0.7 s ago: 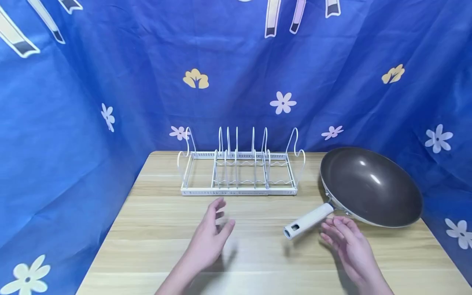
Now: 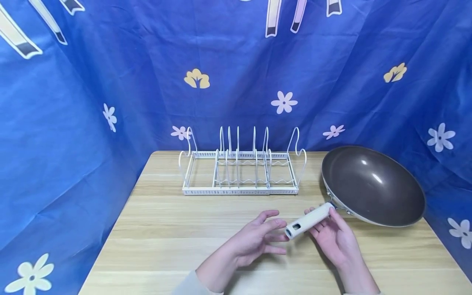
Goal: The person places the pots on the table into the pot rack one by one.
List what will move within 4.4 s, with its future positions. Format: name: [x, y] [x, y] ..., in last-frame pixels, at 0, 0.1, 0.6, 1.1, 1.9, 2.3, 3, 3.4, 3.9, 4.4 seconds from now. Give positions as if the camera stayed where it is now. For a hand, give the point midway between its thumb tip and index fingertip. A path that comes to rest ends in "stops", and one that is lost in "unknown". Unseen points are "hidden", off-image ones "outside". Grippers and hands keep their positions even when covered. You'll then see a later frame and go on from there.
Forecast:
white wok with dark interior: [369, 188] [369, 188] [370, 188] [370, 187] [383, 188] [399, 175] [397, 143] [383, 131] [343, 117] [317, 117]
left hand: [269, 217] [275, 217] [291, 229] [293, 236] [295, 246] [296, 249] [291, 254] [286, 261] [283, 273] [278, 271]
right hand: [316, 209] [316, 208] [316, 207] [316, 209] [320, 213] [325, 210] [317, 201] [305, 202] [288, 203] [276, 204]

